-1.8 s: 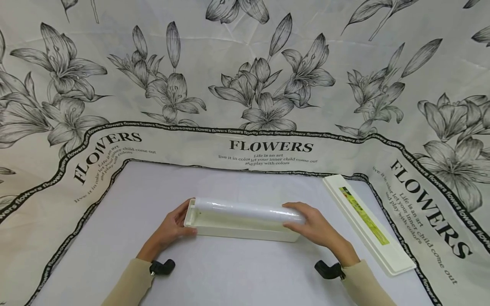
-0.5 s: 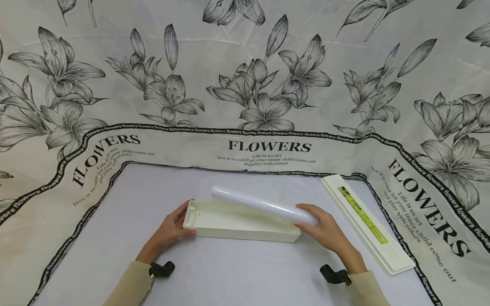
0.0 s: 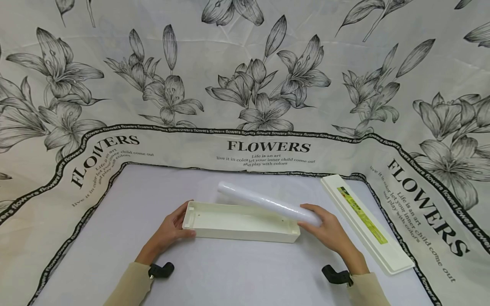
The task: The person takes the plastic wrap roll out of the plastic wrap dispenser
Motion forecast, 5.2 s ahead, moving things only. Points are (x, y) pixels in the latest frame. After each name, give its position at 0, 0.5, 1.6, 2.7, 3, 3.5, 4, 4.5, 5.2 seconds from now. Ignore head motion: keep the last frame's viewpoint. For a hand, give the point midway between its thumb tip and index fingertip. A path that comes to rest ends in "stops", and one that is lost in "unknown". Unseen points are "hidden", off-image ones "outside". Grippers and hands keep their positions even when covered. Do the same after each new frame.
plastic wrap roll: (270, 203) (274, 201) (286, 200) (297, 202) (300, 203) (306, 203) (311, 205) (314, 207) (315, 209)
right hand: (306, 214) (311, 214) (319, 216) (330, 219) (333, 220) (338, 221) (342, 223) (344, 225) (345, 228)

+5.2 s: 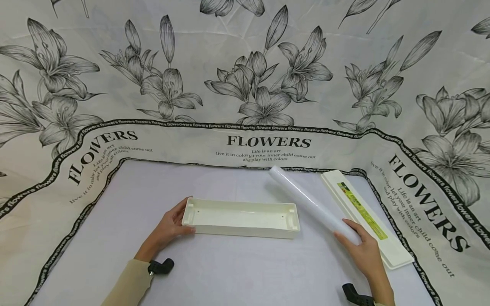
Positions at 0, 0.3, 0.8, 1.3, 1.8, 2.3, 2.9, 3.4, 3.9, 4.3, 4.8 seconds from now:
plastic wrap roll: (315, 205) (316, 205) (317, 205) (318, 206) (319, 207) (320, 208) (322, 209) stops
right hand: (345, 224) (345, 225) (346, 225) (347, 226) (347, 227) (347, 228) (350, 229) (351, 229) stops

